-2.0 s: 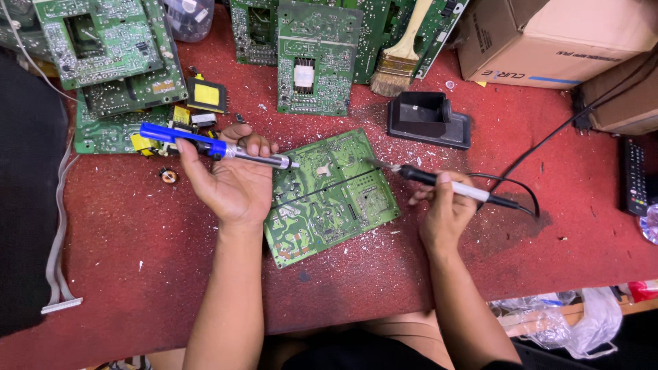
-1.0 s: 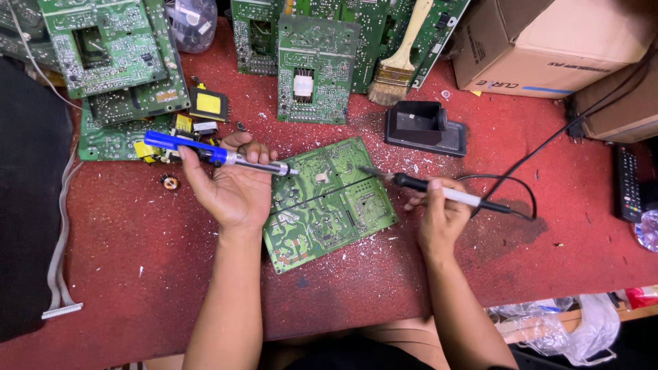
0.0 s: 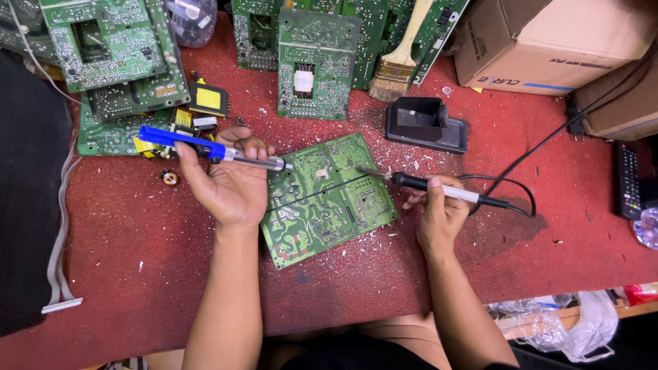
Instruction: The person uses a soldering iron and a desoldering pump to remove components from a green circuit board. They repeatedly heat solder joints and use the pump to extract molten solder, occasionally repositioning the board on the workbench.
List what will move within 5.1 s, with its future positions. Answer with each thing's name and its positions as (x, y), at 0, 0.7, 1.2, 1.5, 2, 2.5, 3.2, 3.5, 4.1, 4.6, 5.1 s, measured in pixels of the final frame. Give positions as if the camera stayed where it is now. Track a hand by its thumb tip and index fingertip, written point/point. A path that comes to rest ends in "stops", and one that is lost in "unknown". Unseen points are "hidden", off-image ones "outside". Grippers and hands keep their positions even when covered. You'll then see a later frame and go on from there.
green circuit board with black stripe: (328, 198) (322, 195) (302, 193) (302, 191) (316, 177) (316, 178) (326, 161) stops
blue and silver desoldering pump: (216, 150) (329, 243) (243, 258) (244, 262) (245, 199) (264, 263) (255, 229) (246, 222) (250, 141) stops
black and white soldering iron: (432, 186) (422, 186) (429, 175) (390, 157) (417, 195) (414, 181) (404, 189) (442, 159) (407, 145) (413, 150) (408, 152)
left hand: (176, 151)/(241, 132) (381, 260)/(356, 240) (270, 249)/(272, 239) (264, 249)/(268, 230) (258, 199)/(262, 165) (307, 259)/(273, 216) (277, 231)/(280, 191) (292, 221)/(262, 183) (221, 125)/(253, 106) (221, 131)/(253, 114) (228, 128)/(260, 112)
right hand: (435, 179)/(428, 178) (427, 185)/(421, 173) (432, 172)/(426, 160) (382, 153)/(380, 143) (420, 191)/(412, 181) (418, 177)/(409, 171) (408, 184)/(399, 175) (447, 153)/(433, 152) (406, 139)/(400, 147) (417, 143)/(406, 149) (406, 147)/(397, 154)

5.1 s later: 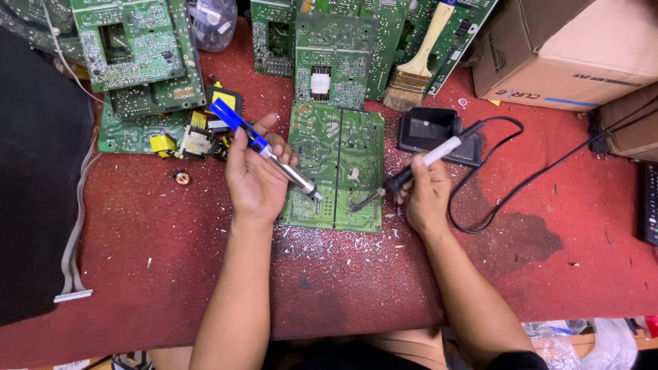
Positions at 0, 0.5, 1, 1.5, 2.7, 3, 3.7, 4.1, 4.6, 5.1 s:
right hand: (418, 158)/(409, 164) (420, 155)/(408, 159) (426, 154)/(413, 158) (428, 153)/(416, 155) (426, 153)/(413, 156) (417, 157)/(405, 162) (420, 154)/(408, 159) (429, 150)/(418, 153) (415, 158)/(404, 164) (431, 149)/(419, 153)

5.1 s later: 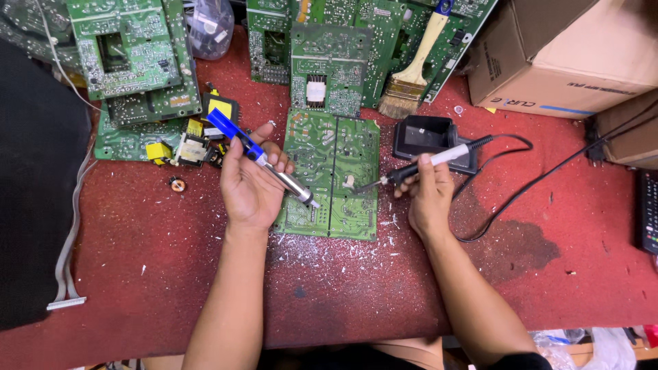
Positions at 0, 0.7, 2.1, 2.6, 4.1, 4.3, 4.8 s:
black and white soldering iron: (424, 163) (426, 164) (420, 168) (424, 163) (410, 170) (416, 168) (421, 165)
right hand: (425, 156)/(414, 160) (427, 159)/(415, 163) (422, 163)/(408, 165) (426, 159)/(413, 160) (410, 166)/(398, 170) (417, 165)/(404, 169) (423, 160)/(411, 162)

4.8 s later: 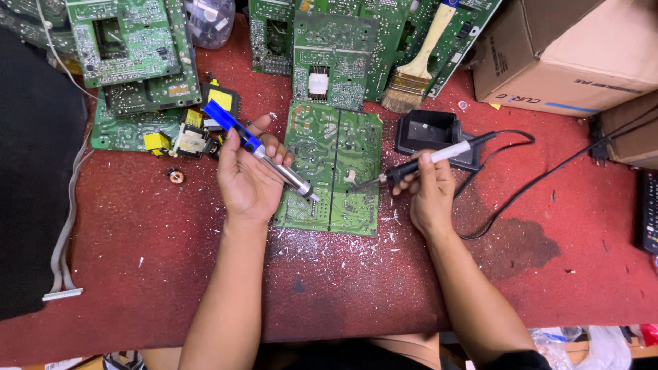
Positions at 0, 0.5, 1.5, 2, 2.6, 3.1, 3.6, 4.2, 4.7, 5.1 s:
blue and silver desoldering pump: (258, 150) (259, 146) (261, 171) (269, 171) (273, 171) (277, 173) (277, 174) (275, 173) stops
black and white soldering iron: (424, 160) (439, 179) (431, 207) (428, 206) (425, 203) (421, 206) (424, 194) stops
left hand: (233, 132)/(267, 118) (247, 136)/(262, 116) (225, 162)/(265, 150) (239, 160)/(277, 150) (244, 160)/(283, 150) (253, 163)/(291, 152) (255, 165)/(291, 153) (251, 163)/(289, 151) (251, 163)/(289, 152) (246, 163)/(284, 150)
right hand: (426, 155)/(413, 157) (441, 175)/(429, 172) (433, 204)/(423, 197) (428, 204)/(420, 197) (422, 200)/(420, 196) (416, 201)/(420, 198) (423, 188)/(418, 190) stops

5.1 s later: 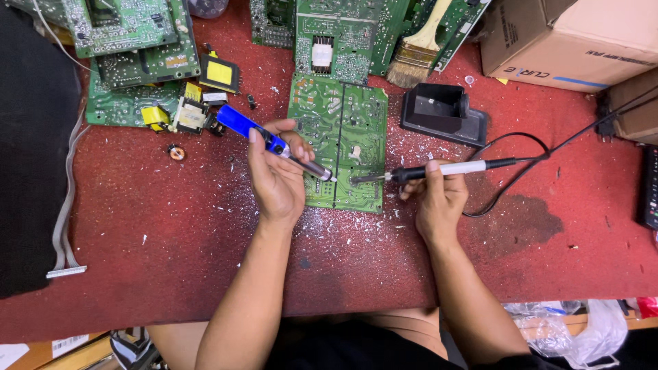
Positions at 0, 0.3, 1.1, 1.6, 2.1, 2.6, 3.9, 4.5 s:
blue and silver desoldering pump: (277, 146) (271, 145) (271, 144) (269, 144) (246, 141) (238, 142) (245, 142) (245, 142)
left hand: (250, 135)/(290, 123) (246, 136)/(285, 122) (244, 135)/(282, 121) (242, 134)/(281, 121) (213, 134)/(252, 116) (205, 134)/(243, 114) (212, 134)/(249, 116) (213, 134)/(250, 115)

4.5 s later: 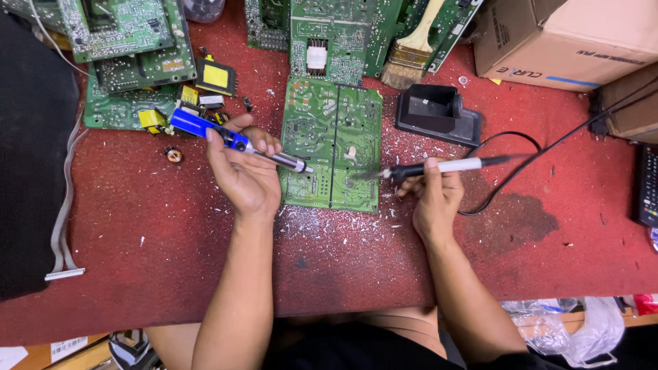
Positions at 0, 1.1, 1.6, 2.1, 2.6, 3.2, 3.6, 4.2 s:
blue and silver desoldering pump: (241, 143) (245, 143) (274, 147) (278, 148) stops
black and white soldering iron: (432, 168) (434, 168) (432, 170) (429, 172) (425, 172) (425, 164) (418, 147) (424, 167)
left hand: (209, 136)/(246, 117) (212, 135)/(250, 117) (255, 137)/(287, 124) (269, 139)/(292, 126) (279, 141)/(295, 126) stops
right hand: (433, 161)/(424, 163) (435, 161)/(424, 161) (433, 163)/(423, 166) (429, 165)/(420, 167) (422, 165)/(420, 167) (418, 160)/(418, 163) (408, 143)/(411, 144) (419, 165)/(415, 163)

